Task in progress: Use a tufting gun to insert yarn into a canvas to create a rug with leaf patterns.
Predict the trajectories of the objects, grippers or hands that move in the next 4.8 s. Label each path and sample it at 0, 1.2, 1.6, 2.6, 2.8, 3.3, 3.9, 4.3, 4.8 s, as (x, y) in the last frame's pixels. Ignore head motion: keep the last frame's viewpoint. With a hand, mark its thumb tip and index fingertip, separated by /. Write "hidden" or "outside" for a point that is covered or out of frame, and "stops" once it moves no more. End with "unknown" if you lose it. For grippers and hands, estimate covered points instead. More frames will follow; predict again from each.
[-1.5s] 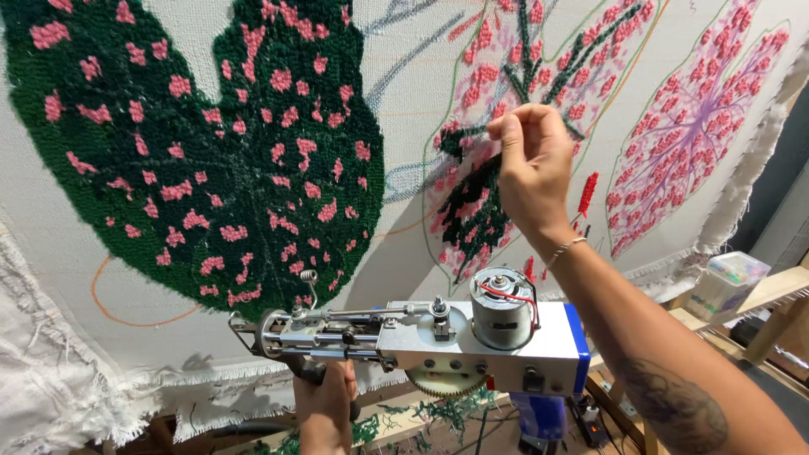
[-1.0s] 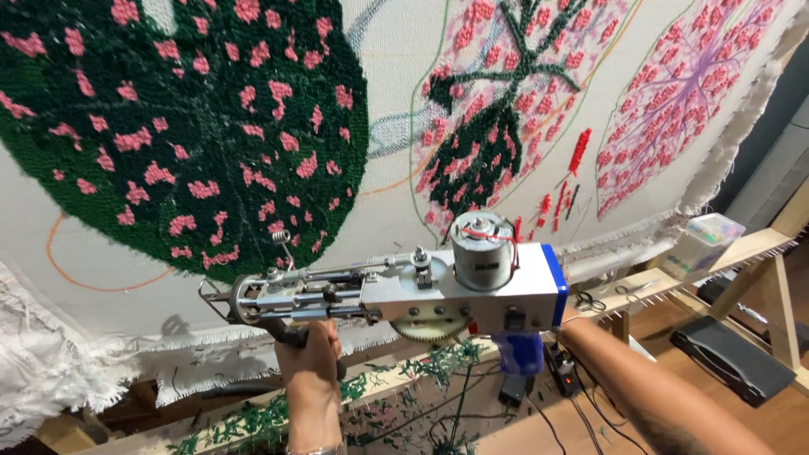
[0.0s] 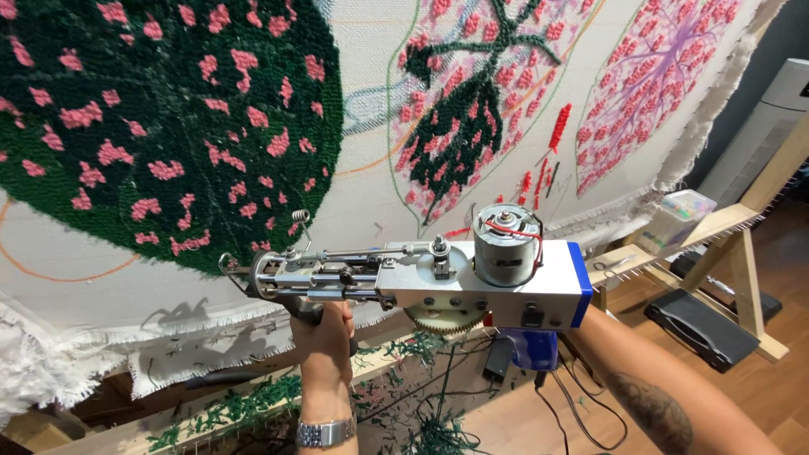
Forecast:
tufting gun: (425, 283) (478, 315) (529, 368) (515, 408) (503, 396) (447, 415) (424, 373) (443, 376) (461, 375)
dark green yarn strand: hidden hidden (498, 211) (474, 241) (463, 251) (443, 270) (425, 287) (439, 295) (700, 163)
left hand: (333, 295)/(338, 305) (372, 308)/(375, 304) (431, 291)/(442, 272) (438, 295)/(447, 289) (415, 297)/(418, 287) (414, 292)/(419, 299) (371, 278)/(373, 282) (393, 278)/(393, 283) (402, 281)/(409, 282)
right hand: (464, 334)/(465, 329) (525, 280)/(508, 300) (504, 99)/(473, 136) (471, 198)/(476, 232) (545, 229)/(578, 219) (533, 322)/(513, 279) (668, 324)/(689, 328) (806, 240)/(786, 266) outside

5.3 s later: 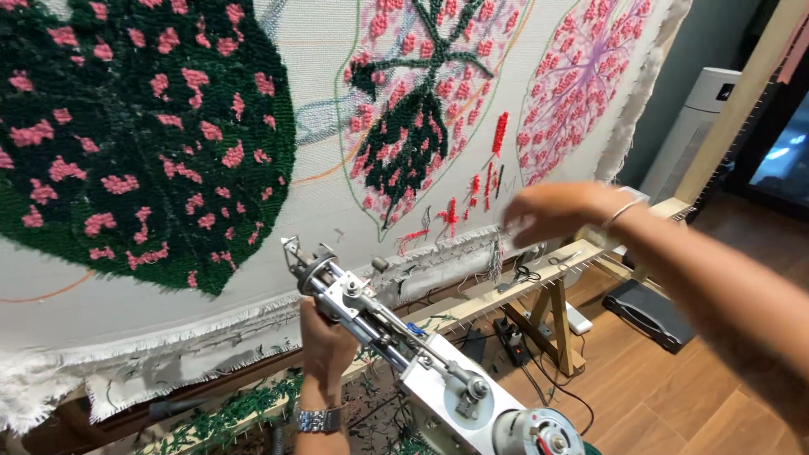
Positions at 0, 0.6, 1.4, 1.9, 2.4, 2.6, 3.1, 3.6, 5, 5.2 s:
tufting gun: (439, 377) (465, 379) (483, 365) (466, 300) (441, 272) (460, 298) (483, 290) (481, 292) (487, 371) (494, 376)
dark green yarn strand: (524, 230) (453, 297) hidden hidden hidden hidden hidden hidden (583, 268) (584, 289)
left hand: (357, 297)/(348, 270) (351, 306)/(356, 310) (384, 300)/(384, 302) (352, 288)/(359, 272) (346, 295)/(349, 287) (346, 303)/(347, 296) (351, 307)/(365, 310) (377, 303)/(355, 289) (387, 299)/(368, 291) (389, 289)/(392, 304)
right hand: (513, 247)/(503, 230) (432, 257)/(429, 279) (413, 308)/(402, 306) (528, 224)/(516, 219) (531, 320)/(503, 294) (513, 347)/(500, 311) (555, 338)/(532, 310) (561, 317)/(529, 290) (593, 243)/(583, 231) (592, 244)/(581, 230)

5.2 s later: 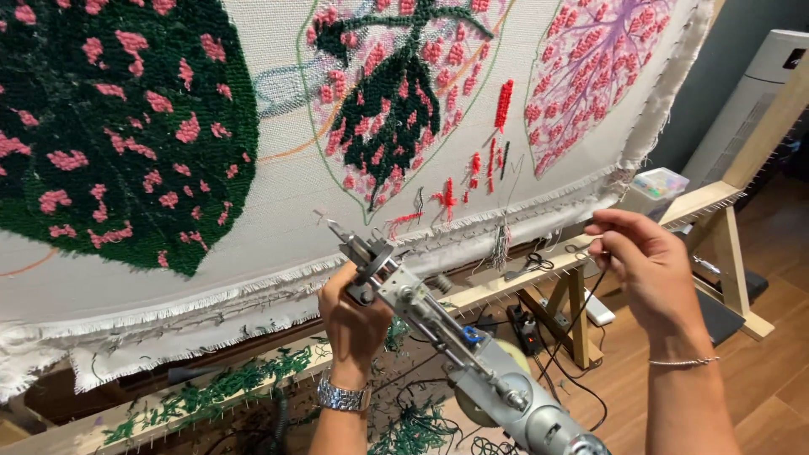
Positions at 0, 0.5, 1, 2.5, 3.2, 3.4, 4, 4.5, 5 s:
tufting gun: (480, 367) (479, 341) (477, 327) (484, 324) (484, 328) (484, 330) (490, 364) (501, 379) (488, 373)
dark green yarn strand: (597, 281) (528, 254) (525, 264) (500, 269) (502, 268) (501, 275) (489, 250) (513, 314) (499, 307)
left hand: (376, 269)/(380, 284) (390, 276)/(380, 272) (387, 276)/(376, 273) (390, 269)/(382, 272) (395, 274)/(387, 269) (405, 278)/(395, 273) (409, 284)/(402, 276) (440, 298)/(460, 255) (419, 288)/(432, 241)
right hand: (610, 231)/(600, 214) (546, 257)/(529, 242) (533, 264)/(528, 252) (513, 271)/(508, 265) (506, 284)/(499, 254) (501, 285)/(496, 269) (477, 175)/(470, 176) (423, 212)/(422, 209) (524, 169)/(539, 161)

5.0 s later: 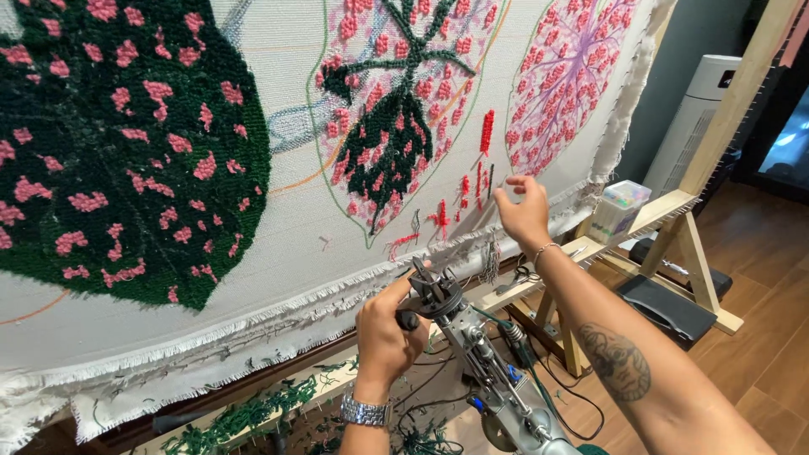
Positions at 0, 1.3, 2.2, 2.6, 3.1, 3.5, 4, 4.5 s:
tufting gun: (493, 385) (470, 403) (468, 405) (465, 406) (466, 404) (469, 402) (465, 401) (475, 397)
dark green yarn strand: (496, 321) (473, 342) (485, 371) (465, 339) (466, 336) (466, 334) (465, 331) (467, 322)
wire yarn threader with tassel: (492, 246) (389, 291) (323, 267) (313, 274) (320, 246) (317, 264) (302, 292) (262, 310)
left hand: (419, 310)/(427, 264) (410, 320)/(418, 281) (399, 325)/(412, 296) (407, 313)/(417, 285) (403, 316)/(415, 279) (397, 314)/(417, 277) (396, 313)/(412, 276) (398, 318)/(408, 286)
right hand: (497, 190)/(511, 182) (400, 272)/(388, 264) (404, 290)/(363, 276) (393, 277)/(373, 264) (382, 253)/(369, 237) (381, 255)/(359, 207) (391, 297)/(353, 236) (403, 288)/(377, 249)

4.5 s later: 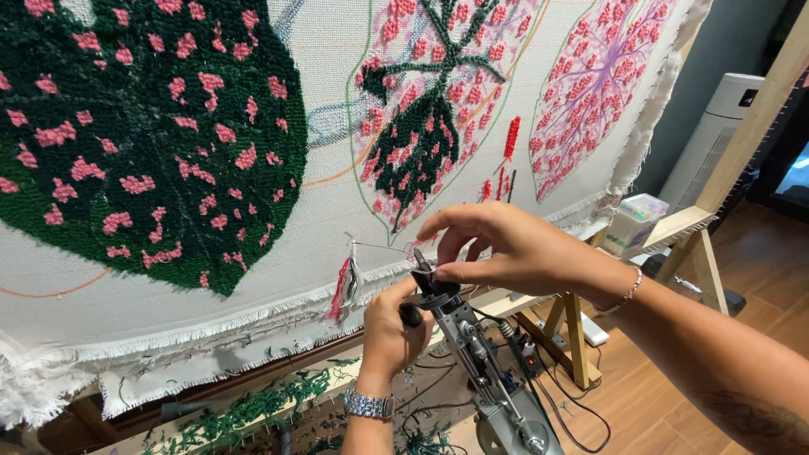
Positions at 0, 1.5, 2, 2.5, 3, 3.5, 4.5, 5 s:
tufting gun: (496, 389) (498, 388) (497, 386) (498, 392) (499, 392) (498, 392) (491, 407) (497, 413)
dark green yarn strand: (490, 317) (488, 311) (486, 310) (480, 302) (494, 324) (536, 387) (496, 340) (486, 323)
wire yarn threader with tassel: (348, 276) (377, 294) (373, 295) (368, 295) (364, 287) (361, 290) (392, 250) (391, 242)
left hand: (423, 309)/(435, 280) (410, 310)/(407, 302) (410, 308)/(404, 298) (416, 307)/(405, 260) (423, 311)/(405, 265) (422, 312)/(406, 267) (446, 305)/(441, 268) (430, 320)/(436, 264)
right hand: (440, 277)/(415, 239) (492, 299)/(508, 287) (496, 295)/(513, 304) (472, 289)/(485, 305) (455, 292)/(470, 298) (456, 295)/(463, 273) (444, 303)/(412, 261) (447, 257)/(427, 252)

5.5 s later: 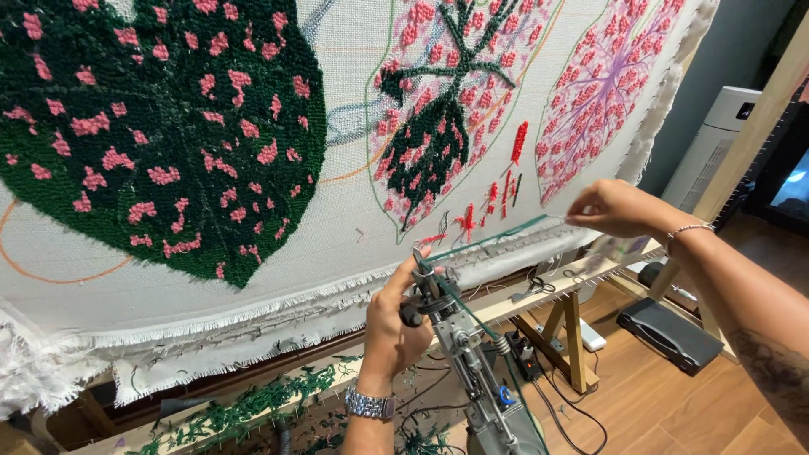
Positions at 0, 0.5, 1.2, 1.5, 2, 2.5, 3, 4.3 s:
tufting gun: (483, 397) (454, 403) (432, 397) (434, 393) (441, 384) (478, 346) (472, 307) (556, 215)
dark green yarn strand: (474, 316) (421, 326) (408, 318) (409, 310) (414, 308) (418, 264) (404, 231) (471, 141)
wire yarn threader with tassel: (609, 250) (480, 274) (431, 278) (501, 240) (494, 234) (492, 241) stops
left hand: (421, 303)/(427, 247) (421, 288)/(415, 262) (406, 294)/(408, 298) (388, 289)/(404, 295) (402, 294)/(397, 309) (346, 288)/(370, 303) (370, 276)/(371, 295) (455, 315)/(438, 286)
right hand: (568, 222)/(567, 218) (481, 259)/(479, 261) (493, 184)/(490, 188) (515, 161)/(515, 157) (512, 164)/(514, 164) (527, 369)/(501, 352) (525, 380)/(512, 340) (655, 258)/(603, 257)

